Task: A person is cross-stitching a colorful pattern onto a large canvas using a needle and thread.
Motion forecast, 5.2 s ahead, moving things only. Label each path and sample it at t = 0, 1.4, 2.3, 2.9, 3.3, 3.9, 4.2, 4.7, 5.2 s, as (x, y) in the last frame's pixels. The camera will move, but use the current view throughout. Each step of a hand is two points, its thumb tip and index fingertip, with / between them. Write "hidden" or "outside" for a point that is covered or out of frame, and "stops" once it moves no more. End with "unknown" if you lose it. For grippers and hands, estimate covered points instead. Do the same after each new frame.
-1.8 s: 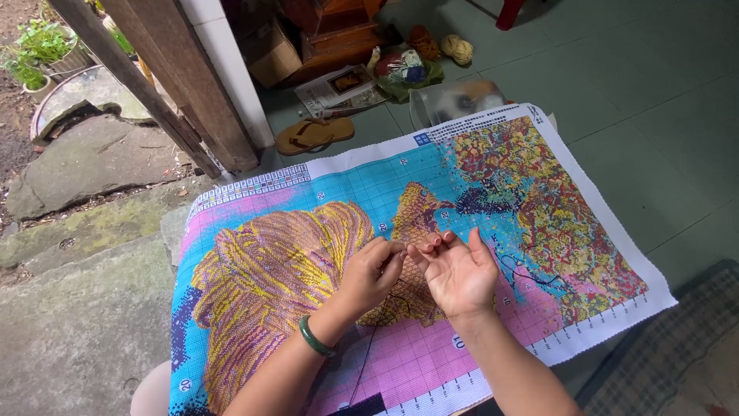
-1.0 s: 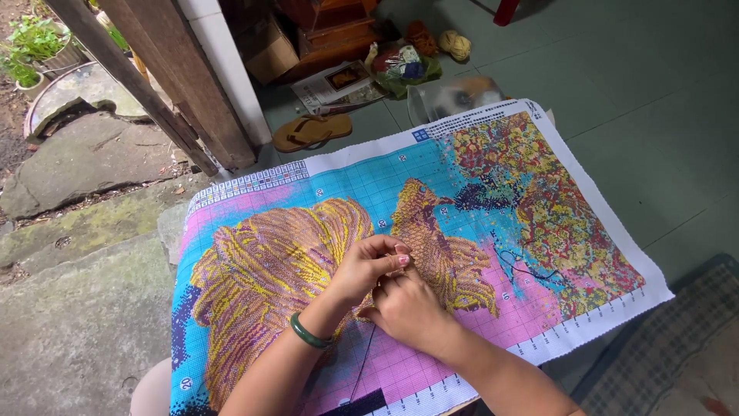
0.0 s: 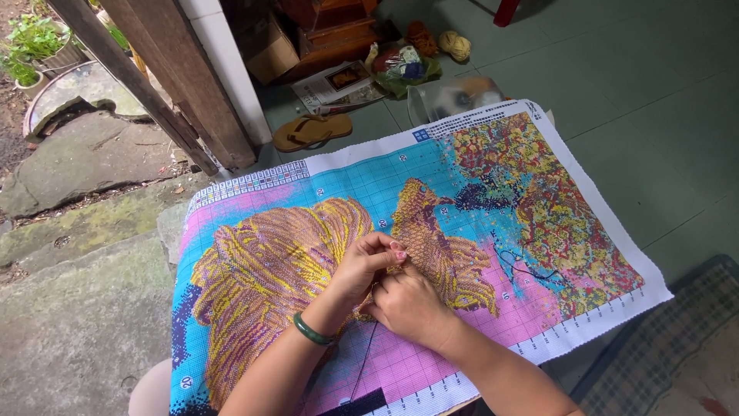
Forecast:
needle with black thread: (374, 329) (377, 313) (386, 288) (386, 287) (386, 290) (374, 333) stops
left hand: (404, 257)/(398, 250) (398, 251)/(393, 239) (384, 232)/(390, 237) (378, 229)/(380, 240) (398, 250)/(393, 235) (395, 257)/(422, 238) (393, 258)/(421, 241) (407, 270)/(424, 242) (414, 281)/(424, 241)
right hand: (362, 307)/(373, 284) (363, 306)/(370, 238) (418, 258)/(391, 263) (470, 218)/(467, 244) (422, 232)/(407, 232) (419, 243)/(407, 240) (418, 246)/(408, 244) (412, 247)/(412, 247) (407, 249)/(422, 256)

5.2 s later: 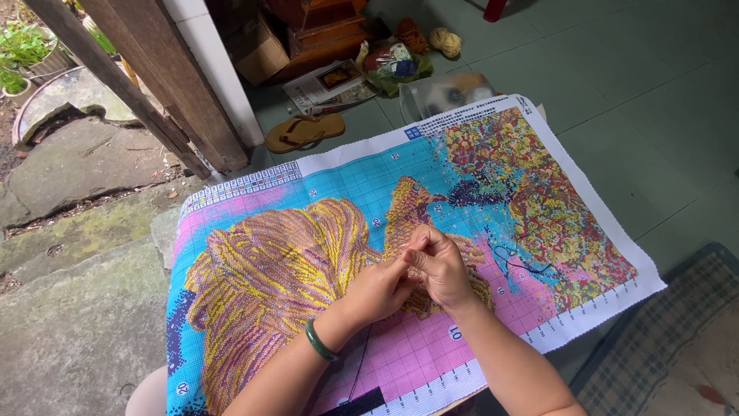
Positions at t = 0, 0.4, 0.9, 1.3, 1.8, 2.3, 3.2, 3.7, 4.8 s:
left hand: (410, 279)/(418, 239) (411, 280)/(422, 238) (386, 251)/(410, 242) (381, 247)/(406, 238) (391, 254)/(426, 234) (396, 259)/(425, 237) (386, 257)/(419, 232) (388, 256)/(419, 231) (397, 265)/(419, 236)
right hand: (401, 248)/(417, 254) (402, 249)/(422, 256) (409, 246)/(406, 241) (412, 237)/(403, 235) (447, 213)/(414, 247) (425, 221)/(409, 250) (420, 230)/(405, 229) stops

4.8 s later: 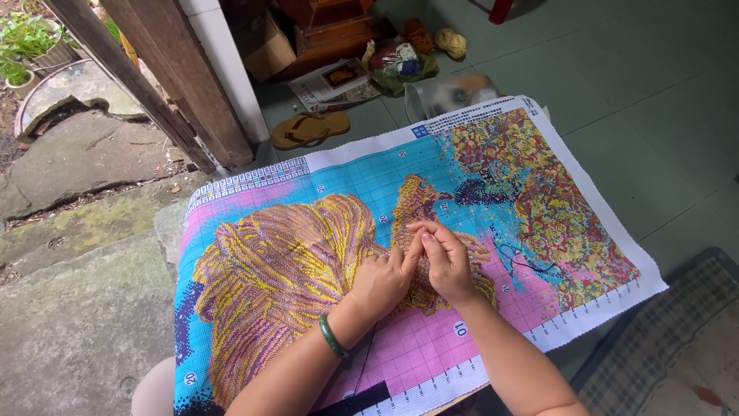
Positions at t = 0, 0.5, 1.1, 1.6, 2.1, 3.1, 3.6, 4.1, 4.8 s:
needle with black thread: (373, 333) (374, 328) (374, 328) (373, 327) (373, 325) (387, 283) stops
left hand: (401, 263)/(424, 234) (416, 270)/(423, 231) (419, 278)/(428, 233) (417, 281)/(426, 233) (414, 283)/(425, 236) (362, 234)/(390, 232) (377, 227)/(383, 229) (397, 250)/(399, 240) (399, 251)/(400, 242)
right hand: (426, 234)/(406, 226) (428, 236)/(405, 230) (433, 235)/(411, 236) (429, 232)/(410, 234) (432, 240)/(413, 235) (457, 216)/(456, 236) stops

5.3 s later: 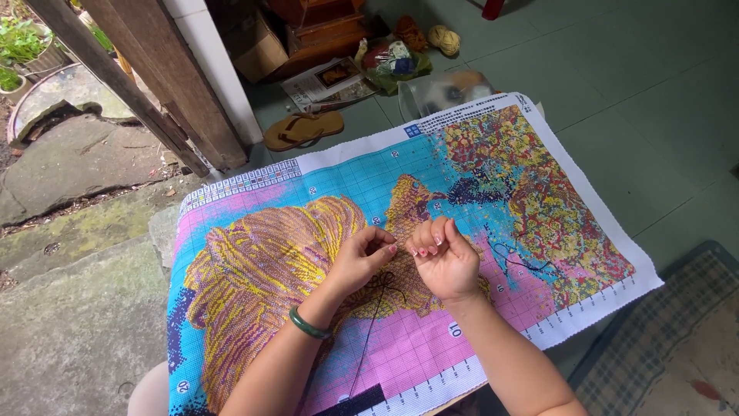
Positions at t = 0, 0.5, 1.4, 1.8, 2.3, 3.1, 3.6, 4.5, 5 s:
right hand: (450, 220)/(443, 243) (396, 246)/(389, 239) (396, 246)/(395, 242) (396, 245)/(395, 243) (398, 244)/(396, 243) (399, 247)/(398, 245) (394, 248)/(396, 245) stops

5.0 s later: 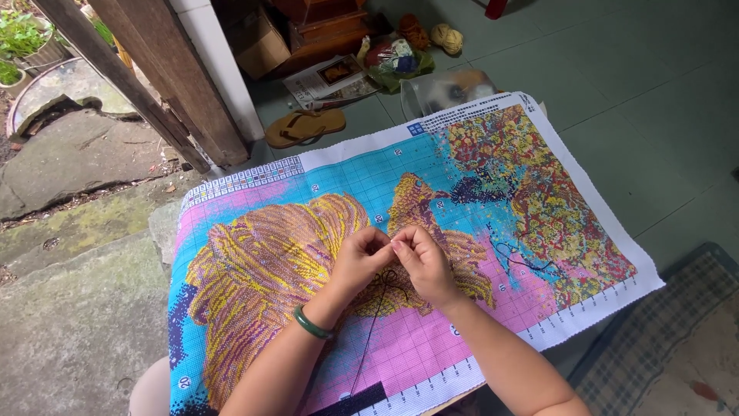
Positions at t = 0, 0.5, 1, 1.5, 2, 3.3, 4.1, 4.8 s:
colorful cross-stitch canvas: (404, 252) (404, 252) (404, 252) (404, 252) (404, 252) (412, 258) (409, 267) (412, 275)
needle with black thread: (385, 281) (382, 275) (386, 302) (407, 342) (480, 374) outside stops
left hand: (397, 246)/(392, 248) (383, 224)/(394, 233) (379, 236)/(385, 237) (392, 322)/(394, 316) (356, 348)/(352, 358) outside outside/(335, 410) (351, 390)/(363, 367)
right hand: (397, 243)/(394, 244) (427, 217)/(410, 233) (377, 266)/(384, 276) (437, 313)/(439, 311) (661, 308)/(664, 314) (481, 325)/(490, 297) (480, 322)/(482, 294) (440, 373)/(437, 339)

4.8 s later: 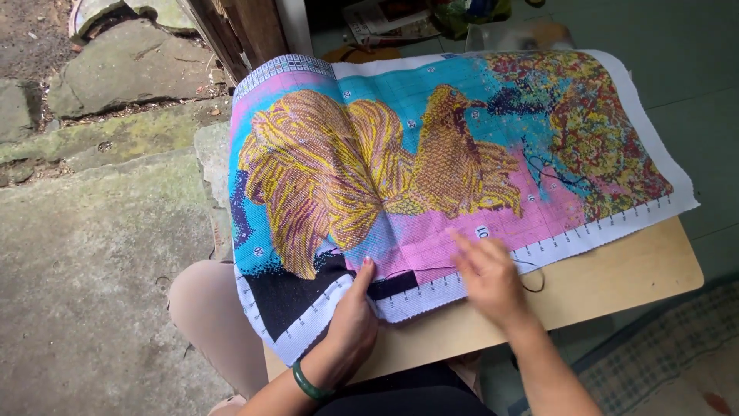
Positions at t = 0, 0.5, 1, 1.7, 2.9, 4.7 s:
needle with black thread: (527, 273) (464, 261) (462, 266) (469, 269) (467, 273) hidden
left hand: (369, 260)/(381, 250) (373, 266)/(382, 257) (374, 273)/(389, 273) (384, 277)/(385, 293) (381, 277)/(378, 282) (381, 275)/(391, 269)
right hand: (452, 260)/(454, 229) (388, 306)/(396, 310) (435, 301)/(428, 295) (393, 299)/(392, 292) (391, 291)/(391, 295) unknown

